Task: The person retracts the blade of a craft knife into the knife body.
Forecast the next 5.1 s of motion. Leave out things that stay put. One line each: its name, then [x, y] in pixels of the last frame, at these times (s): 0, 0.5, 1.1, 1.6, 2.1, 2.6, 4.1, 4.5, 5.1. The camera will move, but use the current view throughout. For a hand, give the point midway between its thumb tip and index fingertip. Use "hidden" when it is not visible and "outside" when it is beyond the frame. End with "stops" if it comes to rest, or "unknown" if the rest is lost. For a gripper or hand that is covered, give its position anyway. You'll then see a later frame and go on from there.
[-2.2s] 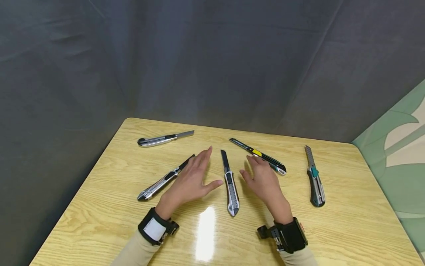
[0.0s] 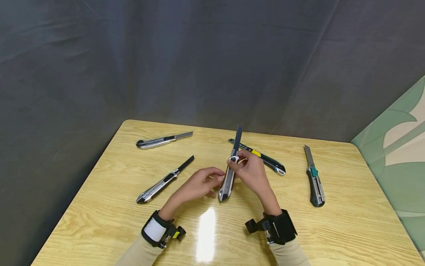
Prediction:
silver and black craft knife: [230, 174] [228, 172] [228, 170] [227, 169] [227, 169] [225, 169] [223, 168] stops
right hand: [235, 162] [231, 158] [235, 151] [234, 152] [232, 153] [231, 155] [228, 156] stops

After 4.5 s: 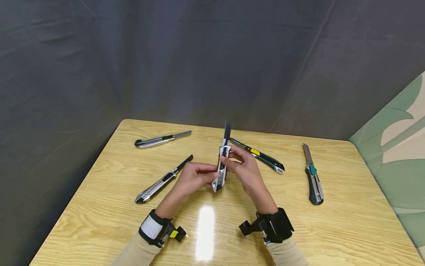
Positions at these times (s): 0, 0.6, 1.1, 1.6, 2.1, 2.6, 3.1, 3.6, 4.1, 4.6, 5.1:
silver and black craft knife: [222, 165] [222, 164] [221, 163] [219, 162] [220, 162] [219, 161] [218, 160] stops
left hand: [225, 171] [223, 172] [222, 172] [220, 169] [221, 169] [220, 168] [219, 167] [220, 167] [221, 165] stops

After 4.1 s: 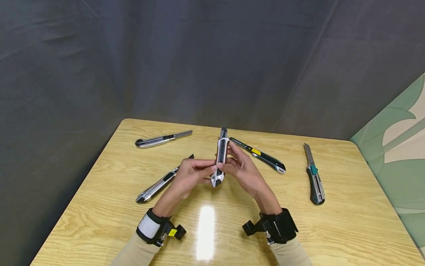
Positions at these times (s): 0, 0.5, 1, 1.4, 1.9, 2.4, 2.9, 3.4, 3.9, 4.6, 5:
silver and black craft knife: [221, 157] [217, 157] [217, 157] [216, 156] [216, 158] [220, 166] [221, 173] [220, 177] [221, 179] stops
left hand: [222, 165] [220, 163] [219, 164] [218, 162] [218, 164] [222, 172] [222, 180] [222, 185] [223, 186] [222, 185] [216, 174]
right hand: [225, 152] [223, 152] [222, 154] [221, 154] [221, 156] [228, 160] [228, 169] [228, 174] stops

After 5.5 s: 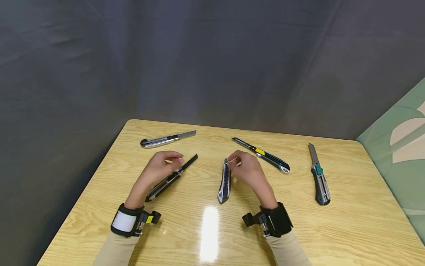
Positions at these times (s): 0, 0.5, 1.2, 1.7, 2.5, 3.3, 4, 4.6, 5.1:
silver and black craft knife: [167, 183] [167, 183] [165, 183] [166, 183] [179, 170] [192, 164] [207, 157] stops
left hand: [188, 158] [174, 161] [175, 176] [177, 180] [189, 165] [198, 158] [208, 166] [210, 169] [212, 168]
right hand: [233, 163] [224, 158] [206, 160] [203, 163] [196, 162] [198, 153] [212, 144] stops

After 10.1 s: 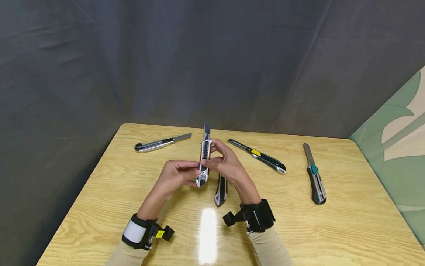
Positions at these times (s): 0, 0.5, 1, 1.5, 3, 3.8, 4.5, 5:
silver and black craft knife: [205, 159] [204, 158] [203, 158] [203, 158] [201, 158] [203, 159] [202, 168] [204, 175]
left hand: [206, 168] [205, 167] [204, 167] [204, 167] [202, 167] [204, 167] [203, 175] [205, 181]
right hand: [208, 152] [207, 153] [206, 153] [206, 155] [203, 159] [204, 160] [216, 157] [225, 155]

